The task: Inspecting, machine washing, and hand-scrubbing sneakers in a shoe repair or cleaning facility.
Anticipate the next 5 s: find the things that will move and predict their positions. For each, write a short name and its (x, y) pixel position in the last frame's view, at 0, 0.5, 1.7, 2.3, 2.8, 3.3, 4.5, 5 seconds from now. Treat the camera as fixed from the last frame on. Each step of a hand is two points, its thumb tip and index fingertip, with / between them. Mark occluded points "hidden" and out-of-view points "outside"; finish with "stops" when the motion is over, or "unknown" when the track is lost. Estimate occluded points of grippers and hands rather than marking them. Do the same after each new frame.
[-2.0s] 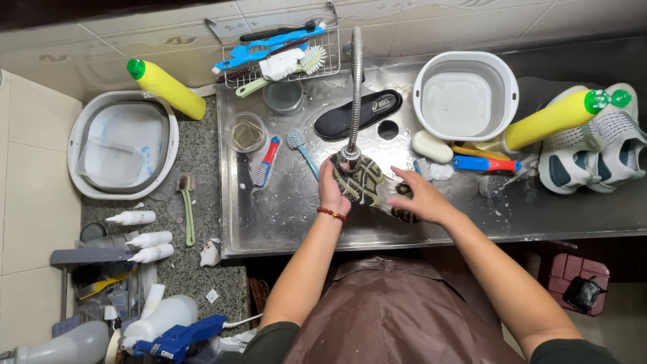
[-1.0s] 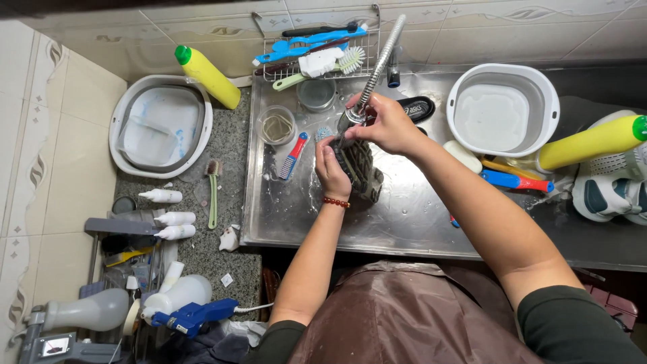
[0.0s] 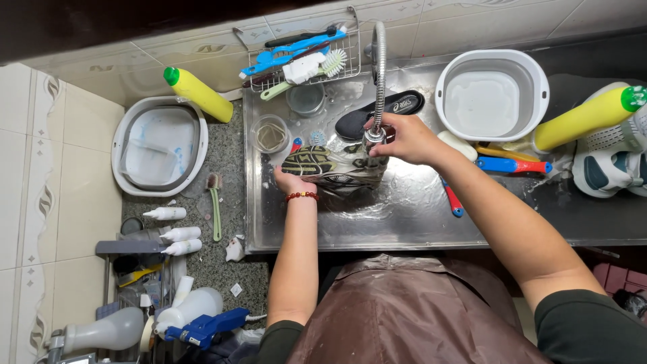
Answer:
olive sneaker with black tread: (334, 168) (356, 184) (347, 181) (334, 184) (324, 201) (313, 205) (309, 215) (308, 217)
white oval scrub brush: (459, 146) (459, 146) (459, 146) (459, 146) (459, 146) (448, 146) (364, 180) (372, 186)
left hand: (278, 166)/(291, 152) (300, 162)/(303, 167) (301, 171)/(304, 172) (280, 173)/(293, 170) (274, 195)/(283, 194) (263, 202)/(271, 202) (289, 199)/(294, 188) (292, 199)/(294, 191)
right hand: (372, 155)/(368, 127) (371, 156)/(370, 128) (376, 160)/(375, 134) (379, 163)/(378, 141) (359, 159)/(362, 160) (442, 161)/(466, 138) (372, 170)/(369, 163) (385, 160)/(378, 158)

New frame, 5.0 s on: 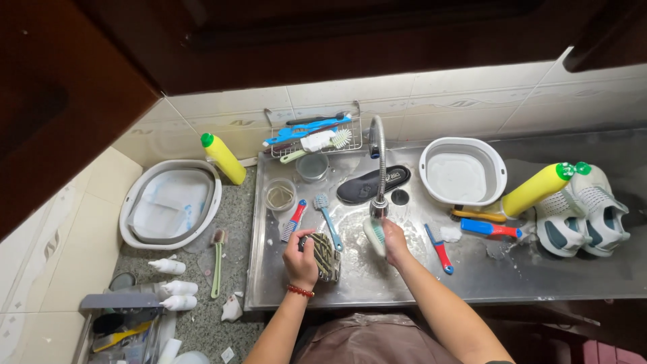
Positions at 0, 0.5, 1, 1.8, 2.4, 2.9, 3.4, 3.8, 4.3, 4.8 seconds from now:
white oval scrub brush: (375, 236) (376, 231) (371, 226) (372, 234) (392, 192) (403, 215) (428, 216) (403, 239) (401, 250) (401, 250)
left hand: (309, 239)/(311, 232) (307, 241)/(307, 232) (300, 234)/(304, 226) (303, 239)/(306, 230) (300, 245)/(303, 236) (301, 247)/(303, 232) (302, 242)/(306, 230) (296, 239)/(306, 230) stops
right hand: (382, 218)/(376, 216) (372, 223)/(367, 219) (369, 223)/(369, 212) (369, 217)/(366, 217) (374, 178)/(379, 145) (405, 198)/(393, 203) (444, 204)/(422, 205) (398, 237)/(404, 223) (438, 228)/(447, 220) (533, 186)/(552, 182)

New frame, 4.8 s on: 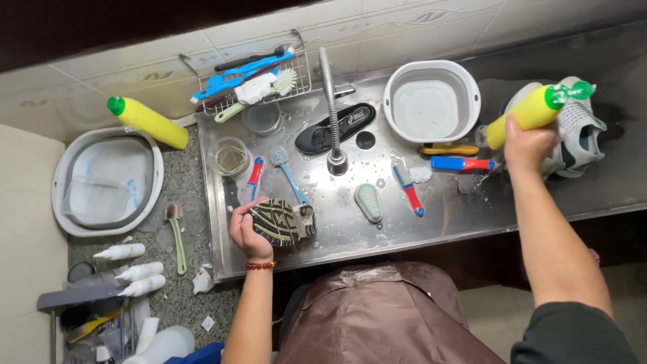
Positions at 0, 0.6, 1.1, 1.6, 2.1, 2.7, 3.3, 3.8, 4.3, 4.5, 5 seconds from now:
olive sneaker with black tread: (280, 222) (281, 222) (279, 225) (280, 225) (284, 227) (285, 225) (296, 224) (297, 211) (284, 211) (279, 212) (274, 213)
white oval scrub brush: (368, 202) (368, 202) (368, 202) (368, 202) (368, 202) (368, 202) (365, 203) (320, 201) (297, 199) (298, 201) (296, 214)
yellow detergent bottle with green flip cap: (524, 117) (427, 190) (415, 189) (429, 200) (526, 101) (488, 110) stops
left hand: (247, 216)/(257, 202) (252, 214)/(261, 201) (254, 218)/(264, 204) (253, 219)/(262, 205) (254, 223)/(261, 208) (255, 219)/(264, 206) (261, 212)/(275, 201) (271, 195)/(287, 189) (262, 196)/(279, 188) (254, 201)/(269, 190) (249, 202)/(268, 191)
right hand: (509, 116)/(529, 110) (419, 193)/(406, 183) (414, 191)/(402, 183) (430, 202)/(421, 181) (522, 93)/(554, 80) (486, 145)/(495, 135) (366, 216)/(368, 198) (325, 213)/(332, 183) (290, 210)/(293, 181) (291, 211)/(294, 184) (292, 233)/(292, 205)

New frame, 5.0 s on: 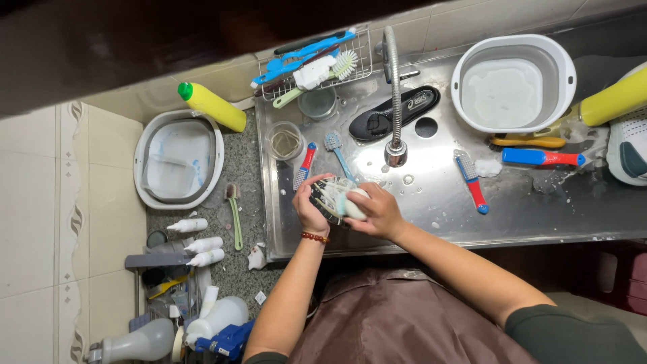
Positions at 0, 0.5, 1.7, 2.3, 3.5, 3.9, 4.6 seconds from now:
olive sneaker with black tread: (330, 199) (333, 190) (347, 194) (336, 199) (336, 205) (334, 207) (330, 211)
white oval scrub brush: (353, 203) (347, 191) (364, 201) (370, 193) (372, 198) (380, 203) (363, 194)
left hand: (306, 188)/(324, 177) (317, 185)/(334, 174) (325, 185)/(345, 172) (303, 183)/(314, 177) (303, 199)/(310, 190) (295, 200)/(304, 190) (293, 208)/(300, 199)
right hand: (347, 222)/(349, 194) (336, 209)/(341, 180) (351, 216)/(357, 189) (359, 202)/(364, 178) (365, 205)/(365, 183) (371, 211)/(368, 189) (356, 210)/(353, 183)

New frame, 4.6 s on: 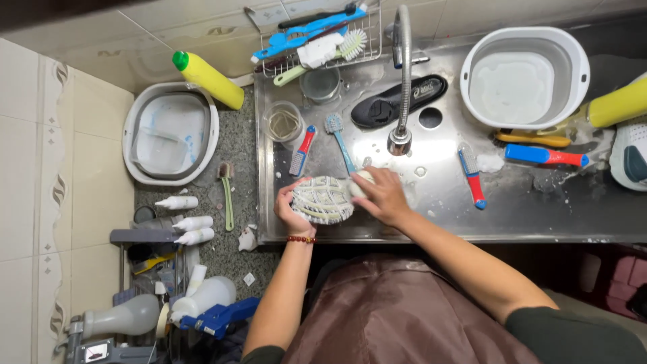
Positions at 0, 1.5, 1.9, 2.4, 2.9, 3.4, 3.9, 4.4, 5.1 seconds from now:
olive sneaker with black tread: (328, 200) (357, 175) (358, 172) (357, 180) (363, 176) (354, 178) (345, 182) (348, 179) (342, 189)
white oval scrub brush: (362, 185) (378, 174) (382, 193) (390, 178) (394, 187) (392, 179) (368, 163) (366, 192) (376, 179)
left hand: (289, 195)/(297, 186) (355, 161)/(373, 151) (334, 162)/(346, 153) (378, 177)/(390, 165) (387, 182)/(403, 165) (374, 173)/(386, 160) (354, 171)/(368, 159) (329, 170)/(342, 159) (317, 174)/(324, 171)
right hand: (354, 201)/(352, 173) (368, 190)/(386, 157) (374, 200)/(383, 174) (382, 190)/(385, 154) (385, 202)/(381, 165) (383, 190)/(388, 157) (358, 171)/(371, 140) (357, 203)/(365, 172) (366, 187)/(372, 163)

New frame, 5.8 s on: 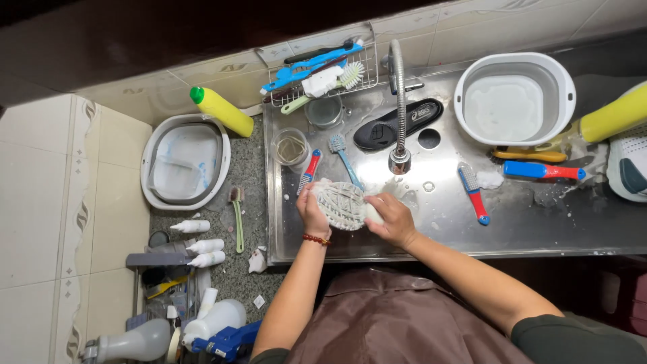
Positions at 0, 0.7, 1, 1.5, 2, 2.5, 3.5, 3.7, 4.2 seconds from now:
olive sneaker with black tread: (342, 204) (339, 198) (342, 194) (342, 195) (335, 193) (338, 194) (331, 204) (338, 211) (341, 219)
white oval scrub brush: (372, 212) (375, 208) (360, 204) (386, 199) (352, 196) (378, 208) (386, 191) (400, 201) (372, 189)
left hand: (313, 189)/(321, 181) (303, 180)/(309, 177) (306, 177)/(314, 169) (302, 181)/(306, 172) (301, 178)/(307, 171) (292, 178)/(298, 173) (283, 198)/(287, 194) (300, 202)/(297, 203) (337, 248)/(318, 196)
right hand: (365, 220)/(366, 198) (367, 220)/(370, 196) (353, 215)/(359, 190) (379, 203)/(386, 183) (343, 208)/(347, 182) (371, 220)/(372, 194) (376, 196)/(379, 174) (401, 179)/(401, 178) (389, 167)/(370, 163)

